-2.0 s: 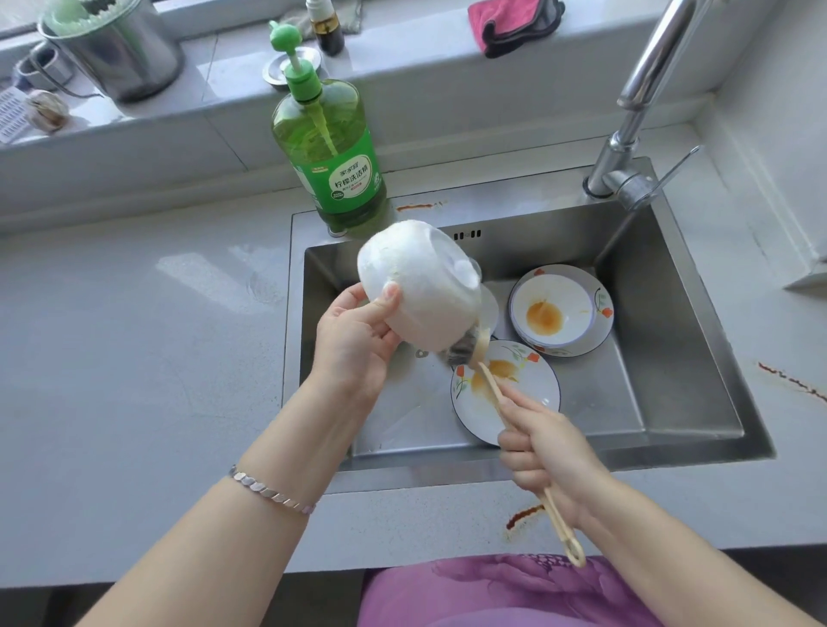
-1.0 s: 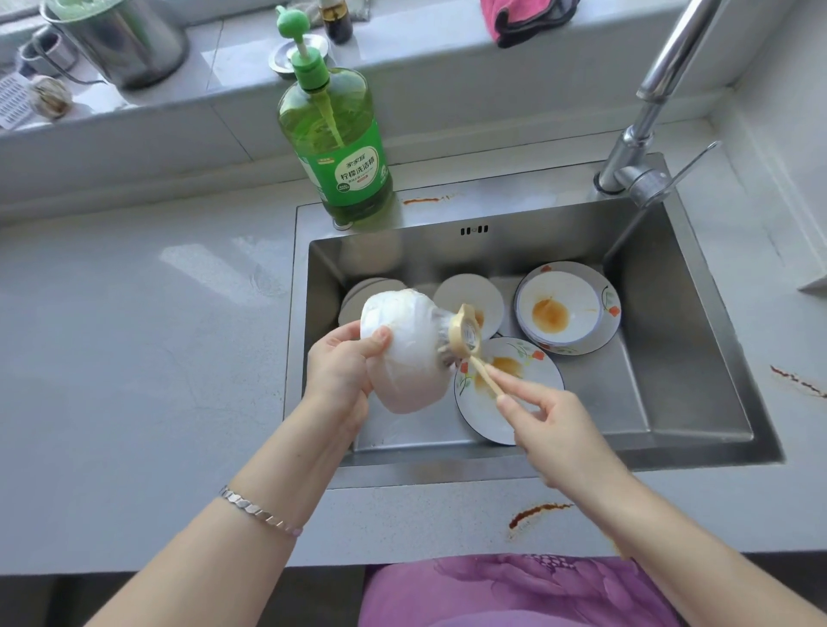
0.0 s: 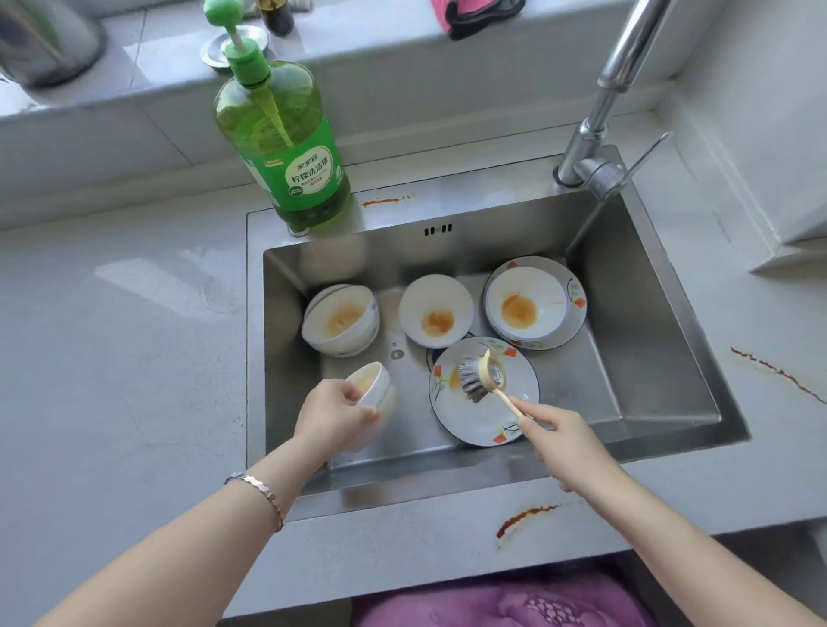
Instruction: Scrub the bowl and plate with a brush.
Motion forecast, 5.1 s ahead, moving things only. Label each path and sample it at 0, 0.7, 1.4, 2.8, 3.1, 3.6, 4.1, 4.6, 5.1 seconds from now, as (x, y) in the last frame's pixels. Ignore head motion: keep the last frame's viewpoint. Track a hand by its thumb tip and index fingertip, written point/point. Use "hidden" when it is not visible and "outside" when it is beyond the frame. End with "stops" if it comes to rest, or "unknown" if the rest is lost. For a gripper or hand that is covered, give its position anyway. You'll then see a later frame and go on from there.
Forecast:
long-handled dish brush: (504, 397) (480, 381) (506, 339) (503, 290) (486, 322) (453, 386) (438, 368) (437, 424) (446, 367)
small white bowl: (366, 403) (350, 399) (344, 420) stops
white bowl with blue rim: (435, 310) (435, 310) (433, 299) (450, 366) (413, 370) (386, 371) (418, 388) (387, 388) (389, 385)
left hand: (375, 411)/(360, 415) (371, 438)/(367, 438) (418, 328)/(395, 317) (415, 392)/(399, 334) (394, 379)/(363, 330) (369, 378)/(341, 327) (389, 390)/(367, 337) (370, 390)/(347, 338) (366, 390)/(347, 338)
right hand: (525, 418)/(499, 394) (495, 397)/(475, 377) (520, 354)/(503, 337) (501, 362)/(496, 330) (539, 338)/(487, 313) (500, 376)/(438, 358) (481, 369)/(423, 353) (467, 419)/(411, 407) (488, 376)/(430, 358)

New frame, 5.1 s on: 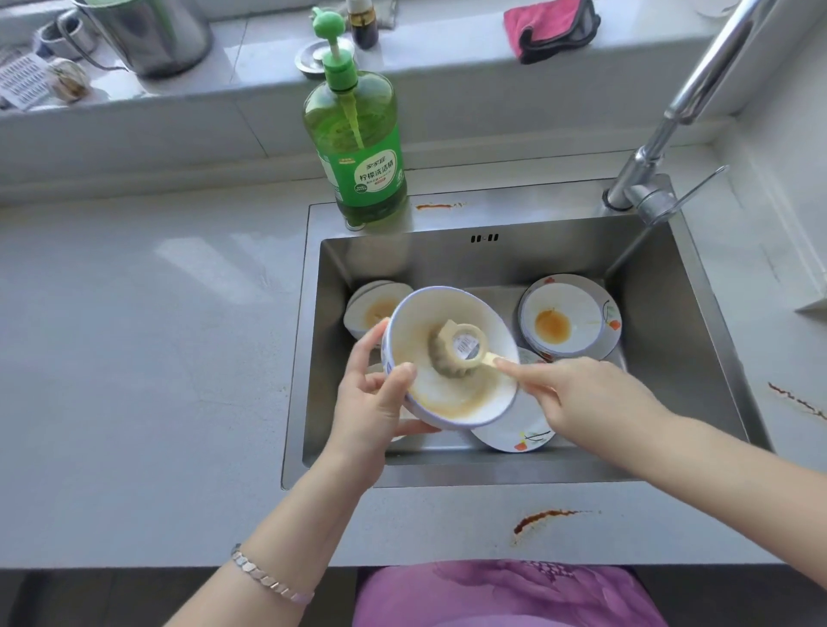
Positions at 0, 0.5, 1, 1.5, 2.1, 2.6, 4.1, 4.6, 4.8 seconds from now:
long-handled dish brush: (490, 359) (454, 394) (490, 412) (518, 320) (528, 334) (446, 388) (499, 358) (457, 380) (481, 358)
white bowl with blue rim: (451, 358) (429, 340) (443, 373) (460, 378) (448, 316) (439, 343) (473, 373) (474, 338) (487, 354)
left hand: (415, 370)/(404, 321) (396, 353)/(381, 301) (395, 366)/(403, 326) (408, 350)/(428, 317) (408, 338)/(396, 307) (400, 341)/(396, 294) (425, 368)/(429, 326) (428, 348)/(416, 302) (446, 363)/(423, 312)
right hand: (529, 372)/(476, 349) (492, 398)/(450, 390) (521, 404)/(484, 404) (510, 371)/(523, 316) (502, 345)/(529, 304) (477, 399)/(442, 382) (518, 375)/(493, 346) (474, 402)/(452, 371) (497, 379)/(476, 350)

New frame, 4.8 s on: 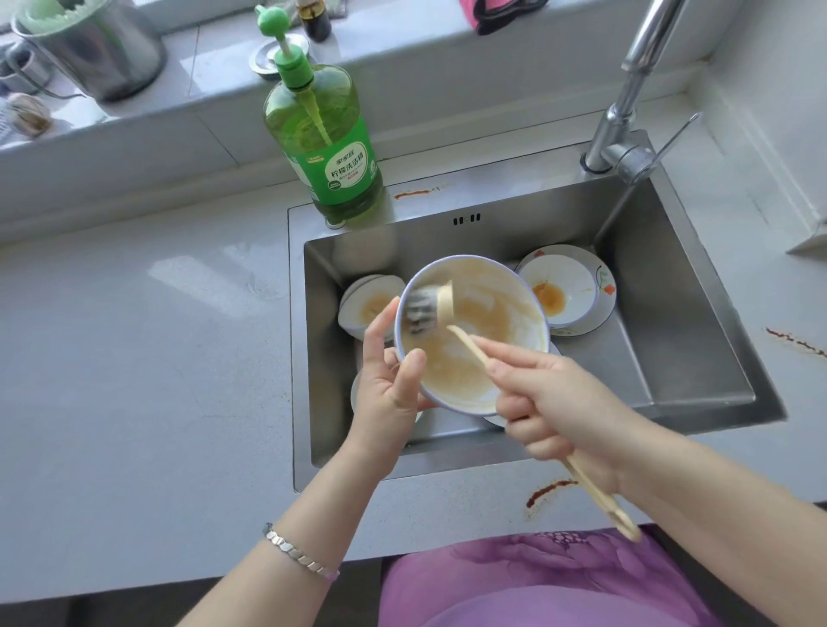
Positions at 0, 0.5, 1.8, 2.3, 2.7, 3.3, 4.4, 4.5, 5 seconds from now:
long-handled dish brush: (465, 339) (455, 378) (494, 369) (459, 412) (538, 319) (537, 290) (501, 350) (528, 330) (497, 341)
white bowl with blue rim: (472, 335) (457, 348) (441, 365) (440, 363) (434, 341) (483, 348) (437, 357) (449, 356) (434, 371)
left hand: (432, 348)/(405, 300) (400, 342)/(401, 301) (407, 355)/(403, 312) (400, 356)/(397, 316) (380, 352)/(383, 321) (452, 338)/(440, 293) (447, 370)/(447, 349) (450, 374)/(448, 350) (435, 387)/(438, 360)
right hand: (484, 358)/(459, 332) (484, 392)/(455, 377) (516, 378)/(476, 372) (491, 419)/(444, 406) (525, 352)/(536, 299) (522, 335)/(523, 307) (532, 370)/(493, 344) (549, 345)/(515, 319) (531, 358)/(494, 331)

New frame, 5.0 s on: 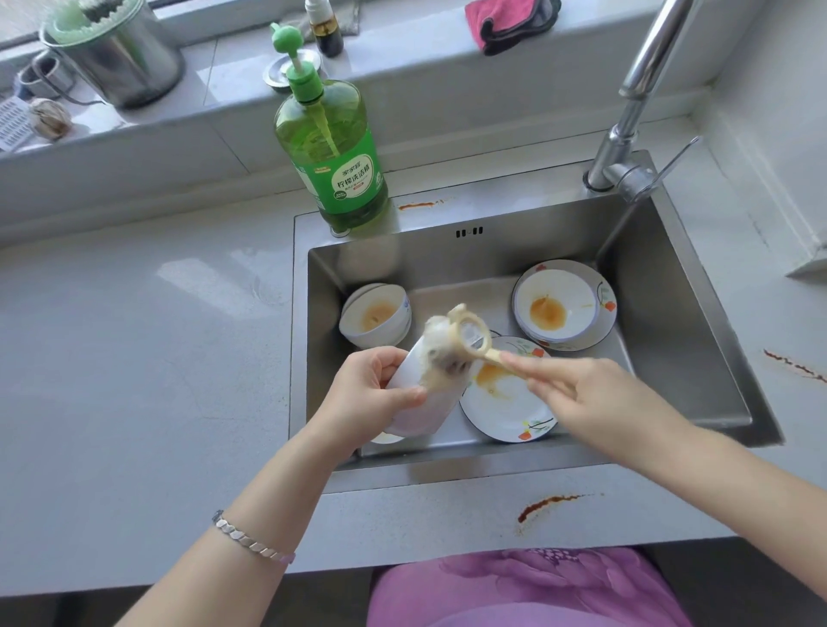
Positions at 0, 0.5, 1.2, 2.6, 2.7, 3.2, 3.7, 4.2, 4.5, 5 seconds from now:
long-handled dish brush: (491, 354) (479, 344) (488, 343) (443, 333) (440, 322) (436, 344) (456, 370) (493, 363) (515, 354) (476, 410)
white bowl with blue rim: (428, 381) (416, 382) (389, 298) (365, 291) (362, 287) (371, 306) (374, 281) (404, 304) (433, 376) (395, 363)
left hand: (428, 397)/(433, 371) (417, 392)/(420, 367) (387, 294)/(379, 290) (369, 284)/(360, 288) (369, 281)/(357, 286) (370, 299)/(359, 302) (367, 275)/(361, 274) (380, 302)/(381, 298) (405, 364)/(404, 361) (381, 346)/(376, 344)
right hand: (525, 372)/(487, 345) (511, 359)/(472, 339) (507, 370)/(485, 336) (468, 362)/(440, 321) (461, 356)/(434, 311) (467, 374)/(437, 321) (473, 398)/(454, 359) (507, 385)/(492, 353) (534, 370)/(513, 341) (496, 435)/(468, 400)

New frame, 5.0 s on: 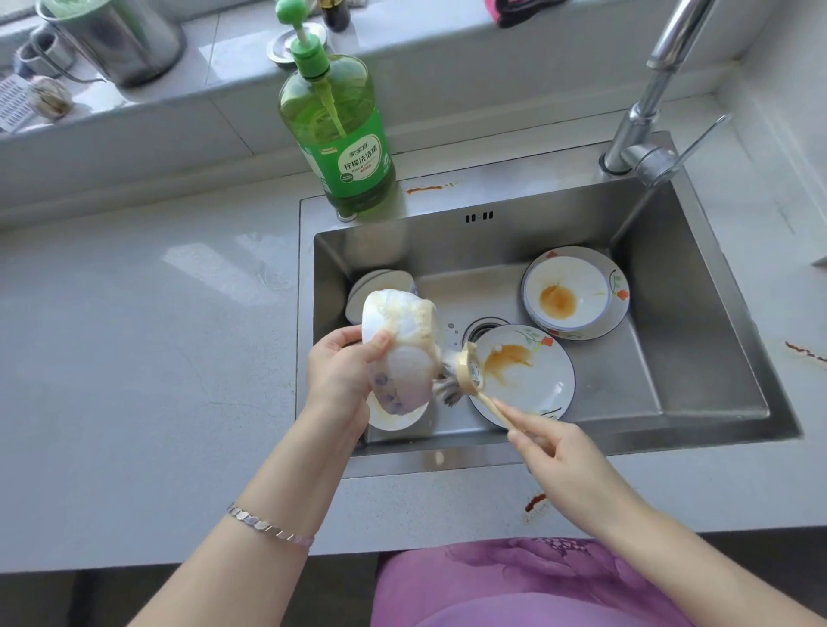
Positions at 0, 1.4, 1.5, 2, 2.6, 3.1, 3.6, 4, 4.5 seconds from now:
long-handled dish brush: (486, 399) (521, 368) (525, 375) (511, 389) (556, 361) (673, 302) (683, 273) (581, 305) (558, 286)
white bowl with blue rim: (402, 350) (395, 340) (392, 354) (386, 380) (371, 381) stops
white bowl with blue rim: (566, 291) (566, 291) (566, 291) (566, 291) (566, 291) (566, 292) (577, 301) (518, 335) (463, 347)
left hand: (388, 333)/(383, 331) (405, 353)/(391, 351) (394, 362)/(386, 361) (396, 398)/(392, 398) (467, 346)/(465, 333) (538, 316)/(534, 303) (531, 329)/(531, 301) (458, 359)/(466, 317) (432, 354)/(414, 311)
right hand: (506, 425)/(477, 390) (540, 386)/(513, 365) (542, 390)/(517, 368) (525, 406)/(505, 380) (569, 378)/(550, 354) (682, 324)/(662, 300) (663, 296)/(667, 264) (580, 351)/(567, 294) (571, 309)/(553, 280)

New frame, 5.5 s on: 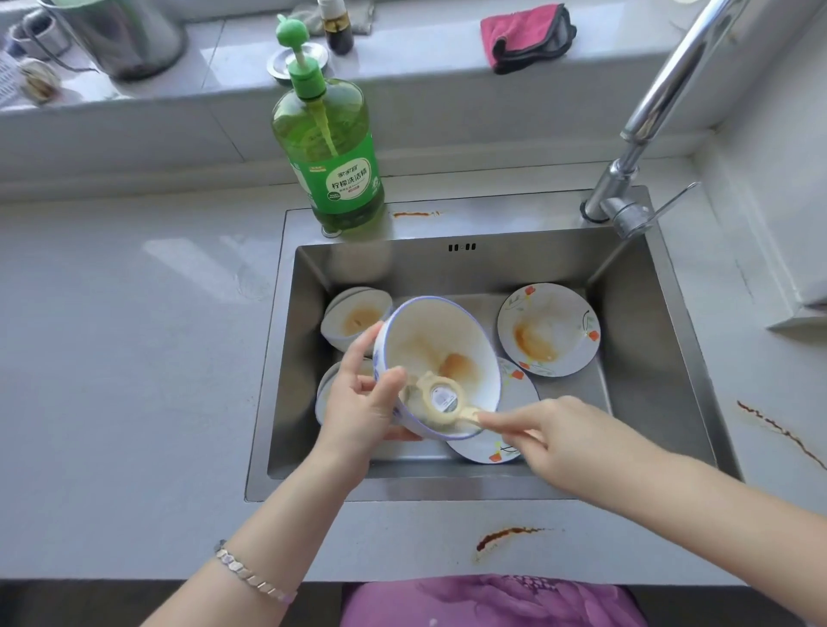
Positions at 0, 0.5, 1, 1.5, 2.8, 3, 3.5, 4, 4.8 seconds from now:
long-handled dish brush: (470, 415) (468, 375) (431, 406) (458, 401) (533, 340) (461, 310) (519, 334) (441, 401) (441, 428)
white bowl with blue rim: (437, 367) (432, 376) (426, 375) (418, 366) (411, 398) (436, 409) (446, 346) (430, 358) (429, 392)
left hand: (404, 373)/(396, 321) (396, 382)/(385, 332) (395, 381)/(387, 329) (393, 371)/(379, 325) (375, 371)/(387, 338) (391, 367)/(418, 341) (423, 383)/(388, 338) (390, 348)/(387, 301) (383, 370)/(396, 330)
right hand: (495, 422)/(448, 412) (496, 388)/(456, 374) (464, 421)/(426, 409) (482, 414)/(450, 400) (522, 380)/(527, 329) (485, 392)/(481, 338) (495, 373)/(511, 324) (471, 405)/(437, 390) (473, 428)/(438, 423)

